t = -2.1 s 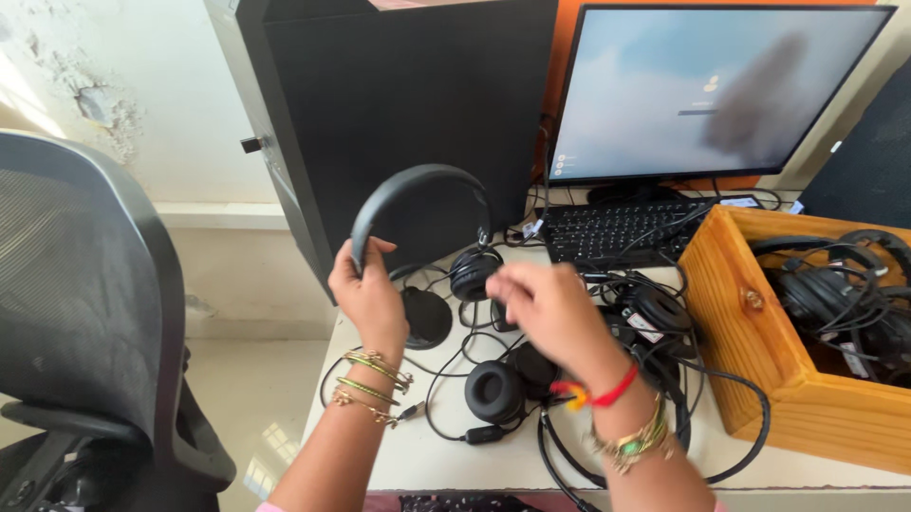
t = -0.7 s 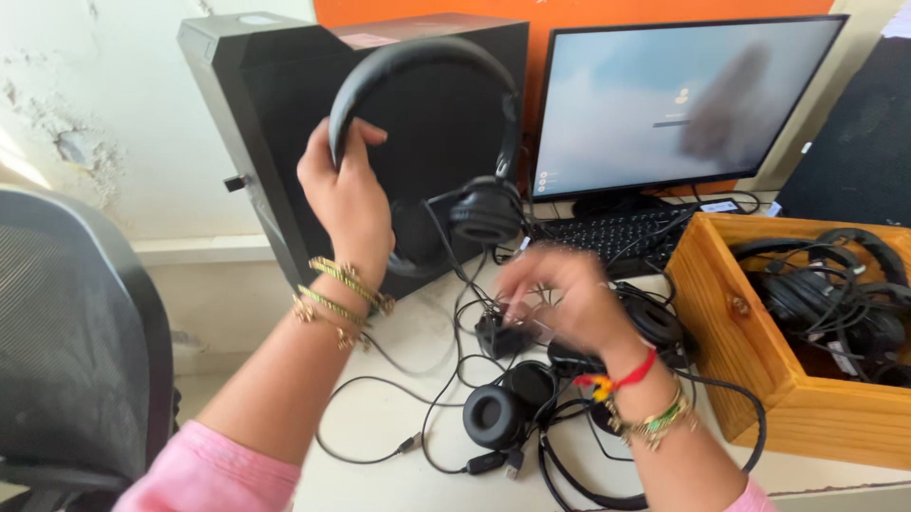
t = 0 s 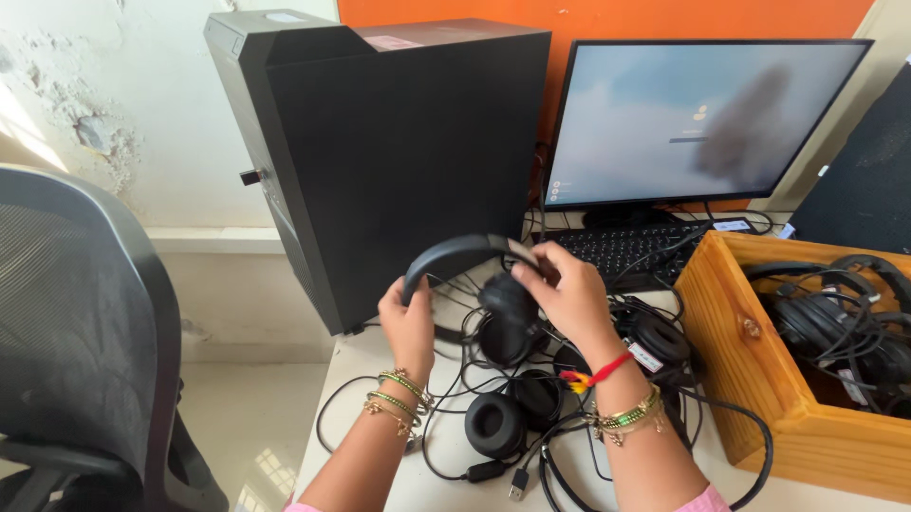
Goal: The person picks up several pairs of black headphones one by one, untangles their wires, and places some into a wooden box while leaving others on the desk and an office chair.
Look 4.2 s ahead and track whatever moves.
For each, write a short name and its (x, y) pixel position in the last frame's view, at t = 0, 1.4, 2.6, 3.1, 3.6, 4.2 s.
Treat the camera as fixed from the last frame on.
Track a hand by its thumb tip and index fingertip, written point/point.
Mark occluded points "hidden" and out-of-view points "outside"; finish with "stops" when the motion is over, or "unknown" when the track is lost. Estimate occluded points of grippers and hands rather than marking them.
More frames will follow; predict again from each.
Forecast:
black headset with boom microphone: (470, 284) (466, 314) (443, 307) (437, 301) (378, 274) (402, 284)
black power adapter with cord: hidden hidden hidden (479, 397) (508, 350) (522, 344)
left hand: (424, 269)/(431, 291) (393, 272)/(398, 290) (421, 257)/(417, 280) (423, 255)/(414, 273) (358, 242)/(355, 263) (448, 293)/(417, 260)
right hand: (514, 272)/(528, 259) (750, 246)/(755, 244) (454, 253)/(447, 263) (580, 37)/(555, 65) (653, 123)/(625, 135) (598, 138)/(573, 148)

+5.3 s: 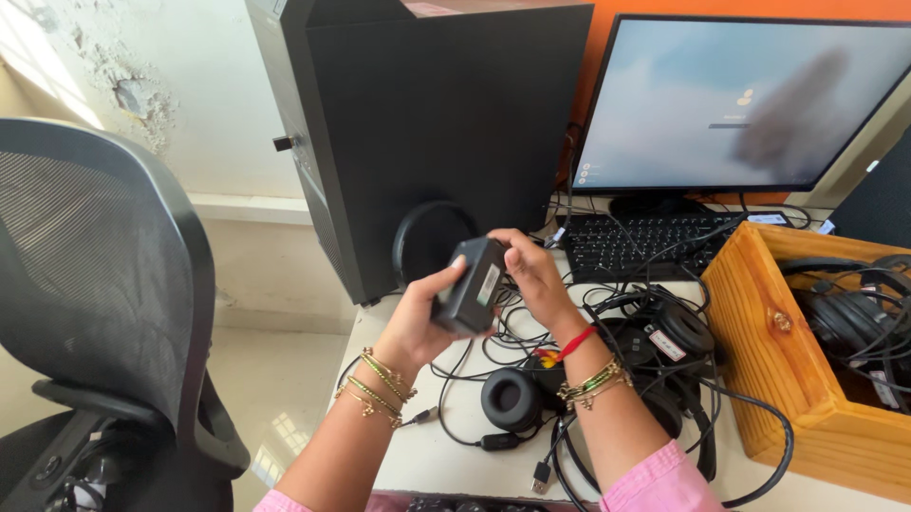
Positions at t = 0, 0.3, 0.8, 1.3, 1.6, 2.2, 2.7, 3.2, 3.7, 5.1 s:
black power adapter with cord: (471, 286) (424, 250) (411, 260) (416, 265) (419, 263) (475, 310) (474, 288) (436, 263) (410, 262) (405, 272)
left hand: (454, 261)/(485, 275) (427, 236)/(424, 231) (378, 245)/(404, 239) (387, 246)/(419, 244) (396, 244)/(425, 244) (474, 270)/(461, 287) (459, 253)/(485, 267) (393, 240)/(442, 249) (384, 244)/(404, 256) (384, 252)/(412, 250)
right hand: (510, 253)/(485, 249) (470, 289)/(470, 275) (462, 303)/(460, 300) (478, 300)/(476, 298) (467, 307)/(469, 306) (479, 309)/(490, 299) (507, 270)/(496, 266) (462, 317)/(454, 310) (465, 327)/(471, 329) (445, 336)/(435, 327)

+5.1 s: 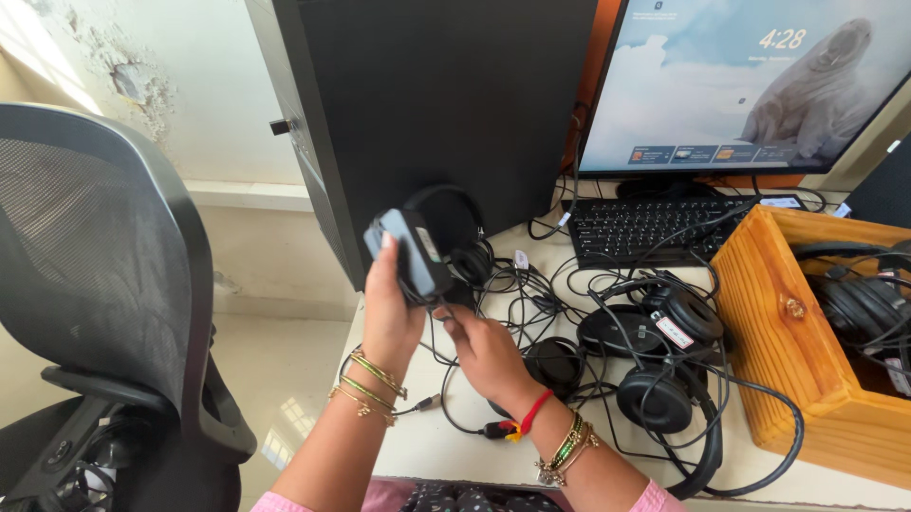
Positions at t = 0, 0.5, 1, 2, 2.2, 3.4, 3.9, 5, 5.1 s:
black power adapter with cord: (407, 256) (392, 257) (457, 316) (407, 284) (407, 285) (456, 346) (466, 320) outside outside
left hand: (386, 236)/(414, 234) (369, 237)/(398, 242) (479, 346)/(453, 297) (381, 259)/(418, 259) (388, 263)/(407, 264) (463, 349)/(468, 320) (460, 299)/(465, 290) outside outside
right hand: (448, 321)/(438, 312) (452, 326)/(454, 336) (481, 307)/(498, 306) (424, 355)/(433, 357) (432, 357)/(439, 360) (508, 300)/(504, 312) (493, 310)/(482, 267) outside (894, 365)/(899, 322)

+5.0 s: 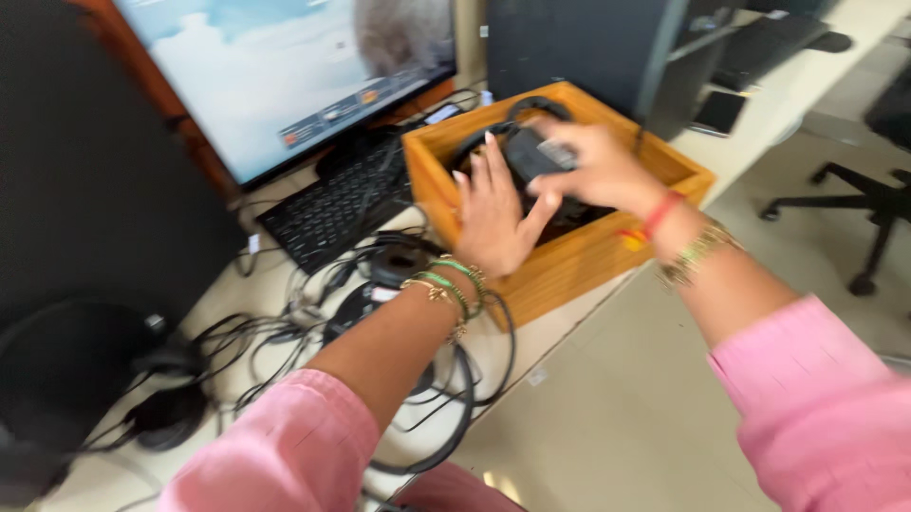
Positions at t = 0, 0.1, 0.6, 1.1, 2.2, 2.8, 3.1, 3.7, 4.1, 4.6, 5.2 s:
black headset with boom microphone: (107, 381) (107, 381) (107, 381) (107, 381) (56, 420) outside outside (74, 422) (137, 378) (137, 371) (155, 375)
black power adapter with cord: (541, 161) (533, 187) hidden hidden hidden hidden hidden hidden hidden hidden hidden
left hand: (562, 195)/(486, 136) (559, 241)/(511, 154) (536, 237)/(489, 231) (444, 275)/(430, 240) outside outside outside outside (143, 462)/(33, 432) (127, 445)/(35, 431) (163, 437)/outside
right hand: (534, 188)/(523, 136) (528, 216)/(514, 183) (500, 232)/(499, 246) (509, 213)/(506, 215) (159, 396)/(169, 328) (150, 429)/(146, 396) (76, 482)/(59, 372) (131, 479)/(49, 451) (162, 389)/(134, 379) (160, 376)/(136, 361) (152, 408)/(149, 361)

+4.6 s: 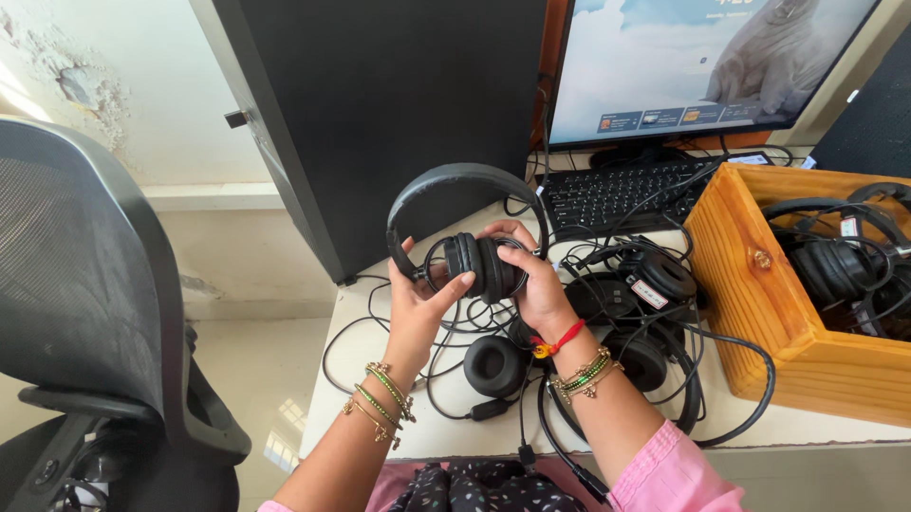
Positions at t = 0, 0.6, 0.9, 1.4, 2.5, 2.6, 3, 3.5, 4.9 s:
black headset with boom microphone: (473, 239) (478, 248) (487, 240) (482, 241) (303, 158) (260, 155) (235, 147) (243, 131) (304, 168)
left hand: (468, 280)/(417, 239) (493, 290)/(383, 245) (512, 312)/(433, 255) (515, 303)/(457, 237) (384, 197)/(297, 167) (364, 185)/(269, 160) (335, 177)/(237, 158) (350, 161)/(270, 146) (389, 224)/(327, 187)
right hand: (506, 251)/(493, 233) (489, 268)/(496, 237) (498, 263)/(511, 233) (510, 269)/(505, 238) (547, 272)/(559, 275) (560, 273)/(572, 271) (655, 207)/(656, 218) (638, 332)/(558, 235) (459, 258)/(449, 235)

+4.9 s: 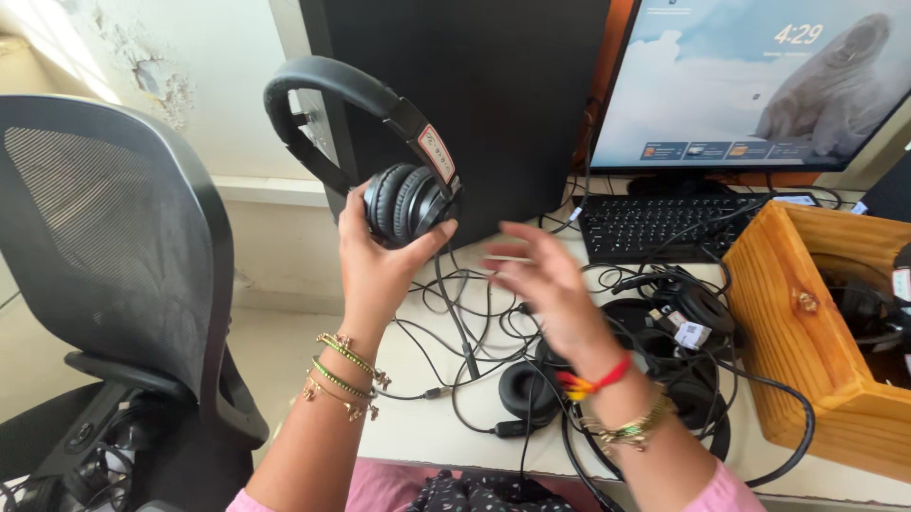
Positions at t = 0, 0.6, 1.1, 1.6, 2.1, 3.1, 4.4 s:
black headset with boom microphone: (373, 164) (302, 167) (182, 164) (152, 199) outside outside outside
left hand: (448, 225)/(391, 184) (383, 223)/(329, 194) (294, 205)/(227, 186) (264, 269)/(171, 225) (55, 433)/outside outside outside
right hand: (509, 266)/(501, 242) (568, 285)/(560, 262) (790, 280)/(809, 257) (381, 292)/(374, 231) (307, 363)/(316, 352) (154, 232)/(151, 244) (178, 172)/(180, 163)

